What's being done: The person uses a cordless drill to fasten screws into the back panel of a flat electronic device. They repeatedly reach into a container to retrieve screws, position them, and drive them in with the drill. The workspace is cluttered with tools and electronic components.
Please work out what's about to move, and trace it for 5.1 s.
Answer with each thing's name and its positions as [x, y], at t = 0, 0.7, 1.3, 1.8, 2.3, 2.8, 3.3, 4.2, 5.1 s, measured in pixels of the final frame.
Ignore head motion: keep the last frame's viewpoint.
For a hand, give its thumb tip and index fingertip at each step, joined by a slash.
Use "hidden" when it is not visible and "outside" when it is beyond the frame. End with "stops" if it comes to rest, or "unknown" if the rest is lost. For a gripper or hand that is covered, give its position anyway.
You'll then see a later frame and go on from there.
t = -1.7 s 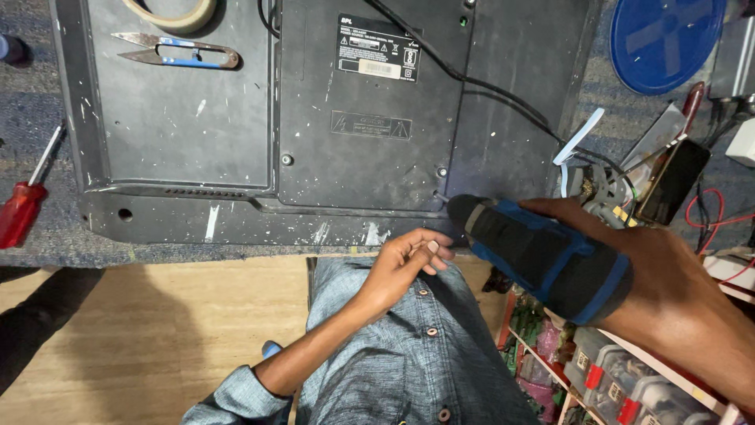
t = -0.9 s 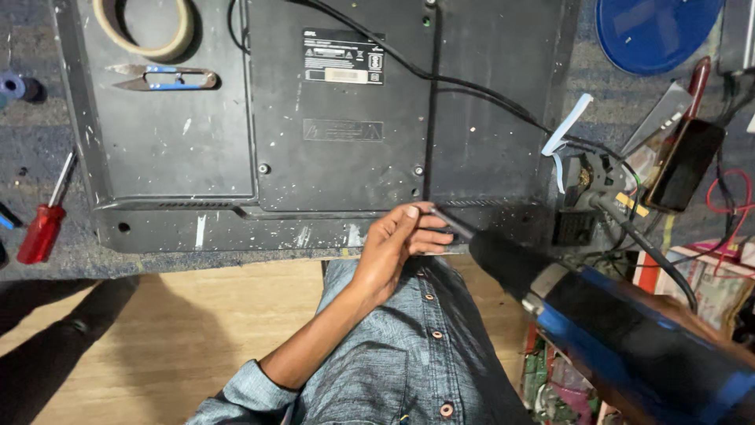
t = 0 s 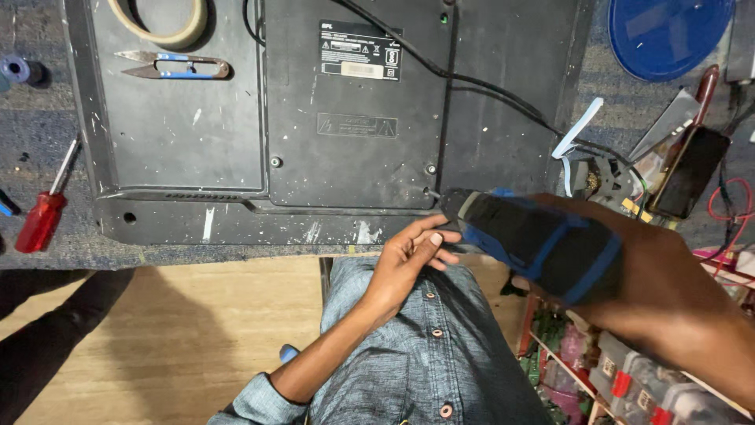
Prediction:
blue and black cordless drill: [537, 246] [533, 238] [533, 228] [543, 240] [608, 323] [535, 206] [499, 100] [506, 109] [506, 109]
left hand: [437, 237]/[447, 218] [432, 236]/[447, 233] [432, 239]/[446, 236] [428, 232]/[439, 228] [417, 214]/[433, 212] [410, 233]/[409, 228] [232, 157]/[238, 150] [225, 133]/[251, 108] [626, 353]/[631, 339]
right hand: [541, 294]/[544, 205] [536, 280]/[520, 193] [516, 270]/[518, 164] [520, 273]/[515, 187] [585, 315]/[625, 245] [528, 246]/[549, 183] [513, 130]/[491, 78] [478, 206]/[483, 189] [626, 374]/[633, 373]

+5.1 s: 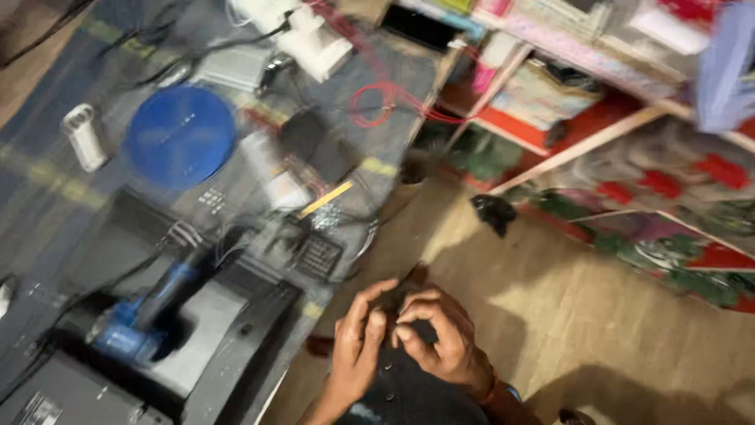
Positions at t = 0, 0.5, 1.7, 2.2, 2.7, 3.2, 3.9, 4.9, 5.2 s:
left hand: [384, 310]/[392, 284] [502, 178]/[502, 179] [567, 46]/[564, 53] [573, 41]/[570, 46] [562, 44]/[560, 48] [564, 46]/[562, 53] [567, 38]/[565, 46] [589, 31]/[587, 34] [594, 31]/[591, 19]
right hand: [402, 322]/[408, 313] [640, 142]/[649, 131] outside outside outside outside outside outside outside

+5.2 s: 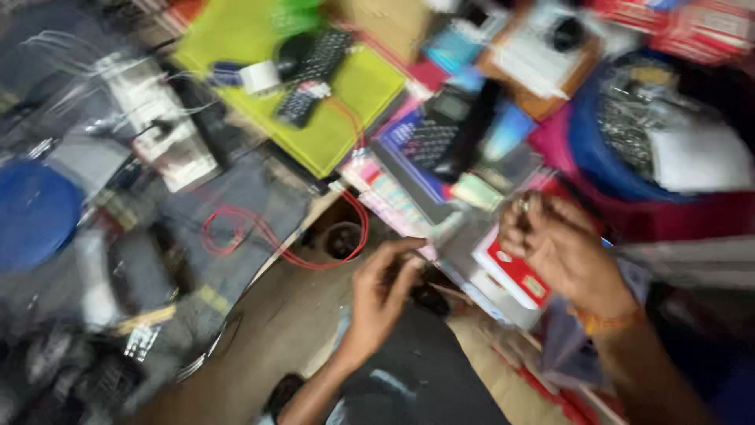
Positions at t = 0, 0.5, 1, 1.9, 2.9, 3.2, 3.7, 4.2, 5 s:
small silver screw: hidden [253, 350] hidden hidden outside outside outside hidden hidden
left hand: [415, 262]/[420, 245] [231, 383]/[229, 369] outside outside outside outside outside outside outside
right hand: [535, 204]/[523, 215] [270, 329]/[277, 334] outside [3, 345]/outside outside outside outside outside outside

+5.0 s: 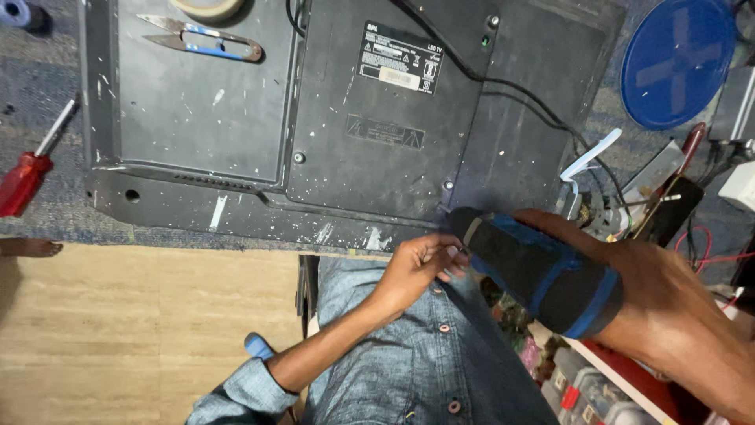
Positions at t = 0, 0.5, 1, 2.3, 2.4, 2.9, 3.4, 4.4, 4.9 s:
blue and black cordless drill: [537, 269] [542, 268] [540, 269] [549, 188] [545, 181] [510, 172] [510, 166] [520, 175] [520, 175]
left hand: [450, 250]/[463, 246] [447, 252]/[433, 205] [452, 260]/[431, 205] [430, 217]/[423, 206] [414, 222]/[408, 210] [358, 217]/[363, 205] [381, 230]/[381, 222] [381, 213]/[376, 206] [381, 210]/[378, 202]
right hand: [538, 299]/[534, 217] [523, 309]/[517, 211] [549, 296]/[555, 220] [544, 209]/[532, 193] [543, 199]/[530, 185] [521, 182]/[519, 131] [516, 187]/[522, 147] [512, 247]/[508, 235] [502, 245]/[499, 232]

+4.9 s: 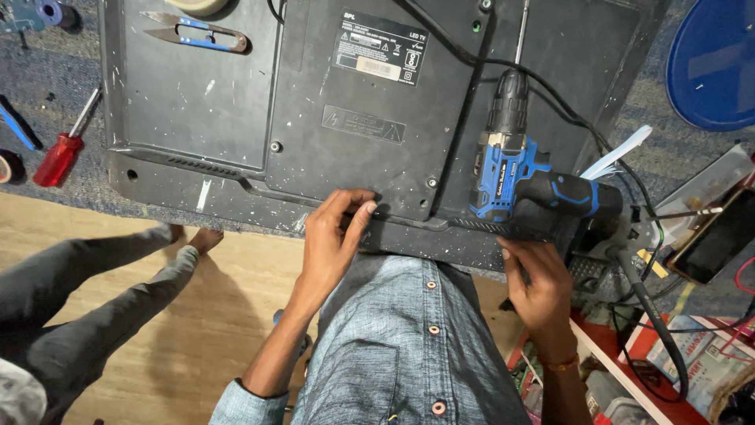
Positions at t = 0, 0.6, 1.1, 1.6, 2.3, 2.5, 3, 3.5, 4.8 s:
left hand: [372, 206]/[371, 197] [370, 205]/[368, 196] [409, 235]/[406, 223] [524, 375]/[523, 355] outside/[596, 408] outside/[614, 403] outside [564, 213]/[581, 204] [445, 255]/[444, 244]
right hand: [506, 252]/[503, 238] [500, 249]/[497, 235] [476, 306]/[477, 289] [504, 356]/[509, 347] [566, 374]/[572, 362] [565, 361]/[570, 350] [649, 373]/[655, 355] [670, 354]/[669, 341] [548, 226]/[571, 181]

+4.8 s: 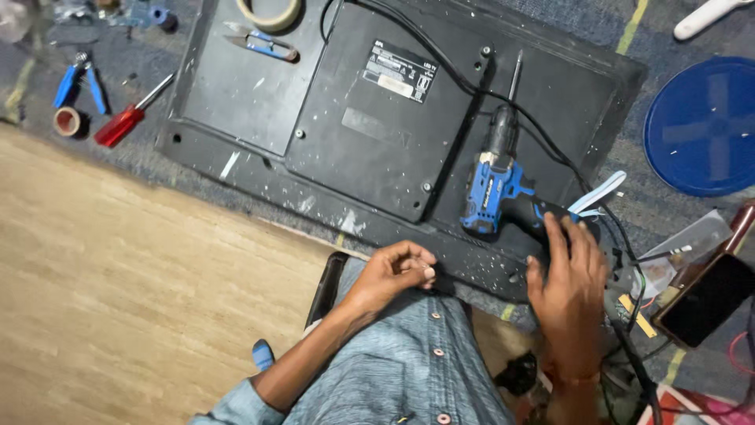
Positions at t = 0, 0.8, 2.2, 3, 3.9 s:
blue and black cordless drill: [505, 192] [514, 238] [556, 372] [540, 361] [466, 269]
small silver screw: hidden hidden [402, 214] [403, 218] [351, 185]
left hand: [430, 271]/[431, 262] [390, 233]/[399, 230] [401, 219]/[402, 207] [405, 224]/[404, 215] [351, 186]/[360, 183]
right hand: [529, 256]/[550, 213] [509, 283]/[547, 245] [524, 416]/[539, 374] [511, 400]/[527, 358] [473, 313]/[493, 284]

